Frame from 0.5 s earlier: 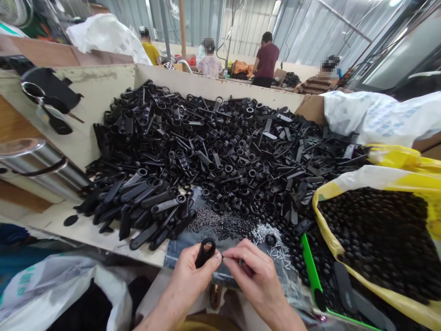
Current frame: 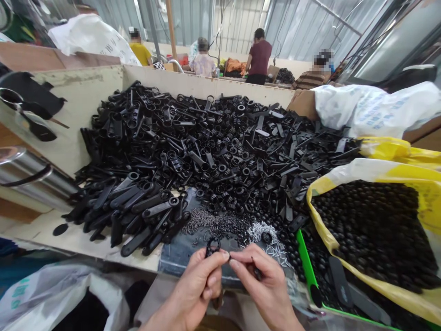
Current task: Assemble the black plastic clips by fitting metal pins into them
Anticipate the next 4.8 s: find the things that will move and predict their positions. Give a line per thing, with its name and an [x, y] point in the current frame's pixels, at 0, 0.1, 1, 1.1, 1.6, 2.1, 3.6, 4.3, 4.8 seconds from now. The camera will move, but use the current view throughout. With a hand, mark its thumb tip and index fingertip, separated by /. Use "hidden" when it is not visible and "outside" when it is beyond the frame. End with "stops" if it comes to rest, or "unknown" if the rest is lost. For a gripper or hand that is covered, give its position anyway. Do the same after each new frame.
black plastic handle with ring end: [213, 252] [214, 252] [212, 263] [212, 265] [211, 265] [207, 259] [206, 255] [208, 254] [202, 250]
small black-handled metal pick: [254, 270] [255, 272] [238, 274] [238, 276] hidden hidden hidden hidden hidden
right hand: [234, 260]/[228, 262] [234, 261]/[229, 262] [223, 263]/[219, 264] [223, 264]/[219, 265] [223, 274]/[214, 269] [247, 274]/[234, 254] [234, 278]/[215, 256] [227, 274]/[216, 267] [252, 276]/[244, 272]

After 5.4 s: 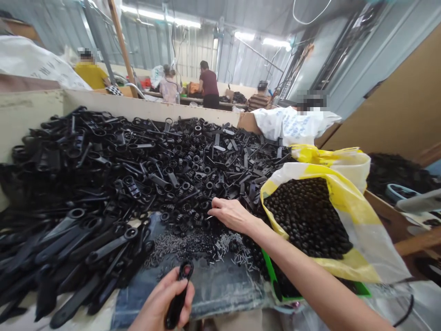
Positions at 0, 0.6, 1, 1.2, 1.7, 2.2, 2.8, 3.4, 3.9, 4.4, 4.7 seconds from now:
black plastic handle with ring end: [180, 290] [179, 261] [172, 274] [172, 278] [174, 266] [180, 265] [204, 281] [190, 290] [68, 235] [60, 240] hidden
flat black plastic cover strip: hidden [201, 246] [195, 283] [192, 290] [184, 282] [185, 280] [201, 294] [187, 302] hidden hidden hidden
small black-handled metal pick: hidden hidden hidden hidden hidden hidden hidden [223, 270] [195, 259] hidden hidden
left hand: [193, 277]/[187, 277] [193, 252]/[185, 245] [190, 271]/[180, 258] [183, 268]/[182, 261] [177, 267]/[182, 254] [183, 269]/[188, 255] [203, 290]/[210, 290] [194, 290]/[204, 274] [70, 237]/[80, 225] [68, 235]/[72, 222] [123, 208]/[131, 201]
right hand: [216, 214]/[210, 219] [207, 236]/[207, 249] [204, 281]/[195, 268] [198, 293]/[188, 285] [186, 300]/[183, 276] [187, 294]/[186, 274] [192, 282]/[191, 272] [205, 282]/[199, 259] [181, 270]/[177, 269] [176, 229]/[177, 230] [168, 229]/[172, 226]

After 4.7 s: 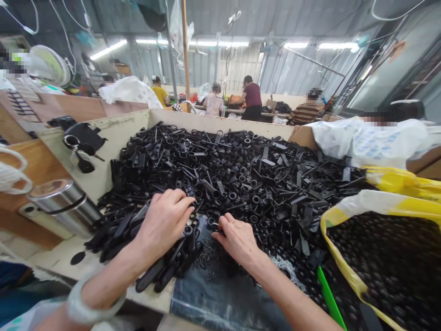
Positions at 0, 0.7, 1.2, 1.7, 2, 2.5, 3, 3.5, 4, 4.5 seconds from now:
black plastic handle with ring end: hidden hidden [234, 259] [236, 303] [234, 306] [235, 315] [236, 311] [223, 327] [221, 328] [203, 277]
black plastic ring insert: hidden hidden hidden [244, 293] [241, 299] [241, 309] [239, 306] [231, 317] [228, 319] [207, 271]
small black-handled metal pick: hidden hidden hidden [271, 315] [270, 325] outside [261, 326] [256, 311] [256, 329] [264, 314]
left hand: [190, 205]/[195, 200] [215, 184]/[215, 187] [245, 245]/[243, 244] [249, 306]/[249, 295] [242, 313]/[242, 301] [239, 318]/[245, 308] [238, 315]/[246, 300] outside/[237, 319] outside/[225, 314] [200, 281]/[202, 283]
right hand: [217, 233]/[220, 230] [249, 237]/[247, 245] [275, 265]/[268, 248] [248, 300]/[242, 283] [246, 309]/[241, 291] [248, 323]/[241, 303] [262, 308]/[252, 284] [234, 302]/[226, 302] [231, 328]/[221, 300] [247, 302]/[238, 305]

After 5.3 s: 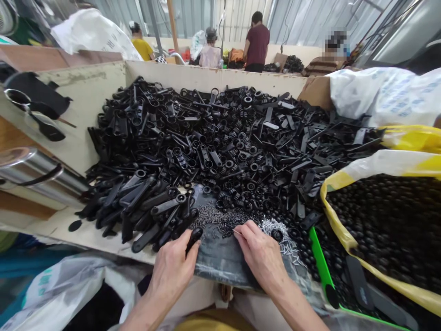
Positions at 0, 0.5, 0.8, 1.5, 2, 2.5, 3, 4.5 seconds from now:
black plastic handle with ring end: [194, 239] [201, 240] [194, 242] [212, 255] [219, 253] [227, 258] [228, 257] [217, 256]
black plastic ring insert: [197, 234] [203, 237] [198, 236] [217, 246] [222, 246] [229, 248] [231, 246] [221, 249]
small black-handled metal pick: hidden hidden hidden [249, 268] [261, 269] [268, 275] [258, 273] hidden
left hand: [194, 239]/[195, 239] [192, 244]/[198, 243] [195, 243]/[197, 247] [223, 256]/[219, 271] [237, 253]/[230, 261] [243, 260]/[233, 261] [233, 273]/[238, 255] [218, 258]/[218, 243]
right hand: [238, 228]/[235, 236] [227, 244]/[224, 252] [215, 250]/[211, 258] [230, 259]/[225, 264] [238, 259]/[234, 262] [247, 263]/[243, 261] [238, 261]/[235, 260] [245, 271]/[226, 261]

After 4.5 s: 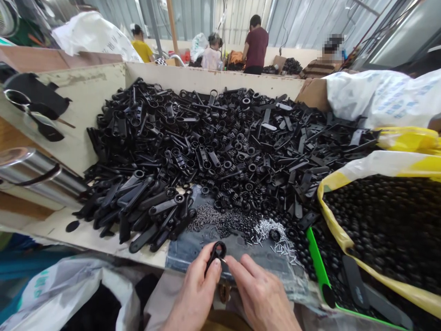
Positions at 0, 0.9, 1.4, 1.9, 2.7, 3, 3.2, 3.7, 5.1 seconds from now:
black plastic handle with ring end: [215, 257] [213, 255] hidden hidden [226, 254] [223, 242] [229, 250] [229, 251] [244, 260]
flat black plastic cover strip: hidden hidden hidden [259, 199] [236, 256] [233, 241] [233, 257] [233, 257] [239, 267]
black plastic ring insert: [219, 249] [218, 250] hidden hidden [231, 242] [223, 231] [227, 236] [229, 234] [248, 252]
left hand: [216, 258]/[216, 244] [225, 256]/[218, 246] unknown
right hand: [242, 271]/[224, 261] [249, 264]/[248, 267] [270, 174]/[276, 172] [268, 201]/[264, 186] [243, 248]/[239, 210] [235, 259]/[232, 240] [250, 254]/[239, 239] [252, 285]/[237, 270] [243, 259]/[247, 268]

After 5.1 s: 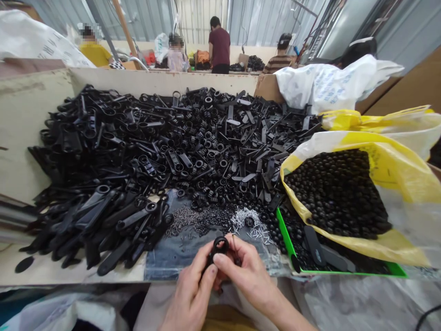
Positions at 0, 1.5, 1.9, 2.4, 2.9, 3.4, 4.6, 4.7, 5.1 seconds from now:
black plastic handle with ring end: [216, 254] [80, 203] hidden hidden hidden hidden hidden hidden hidden
black plastic handle with ring end: hidden [147, 170] [165, 166] [170, 261] [177, 266] [196, 267] [201, 264] stops
black plastic ring insert: hidden hidden hidden hidden [223, 207] [198, 259] [203, 257] [203, 257] [204, 261]
small black-handled metal pick: hidden hidden hidden hidden hidden [220, 264] [226, 270] stops
left hand: [218, 260]/[219, 241] [71, 203]/[85, 191] [68, 222]/[82, 208] [178, 231]/[181, 225] [186, 253]/[192, 239] [206, 270]/[213, 254] [207, 262]/[212, 254] [204, 262]/[210, 252] [202, 262]/[210, 255]
right hand: [213, 253]/[221, 261] [147, 177]/[149, 169] [168, 175]/[167, 174] [202, 217]/[202, 219] [215, 207]/[211, 203] [207, 254]/[196, 254] [211, 260]/[204, 254] [211, 261]/[203, 253] [207, 260]/[210, 242]

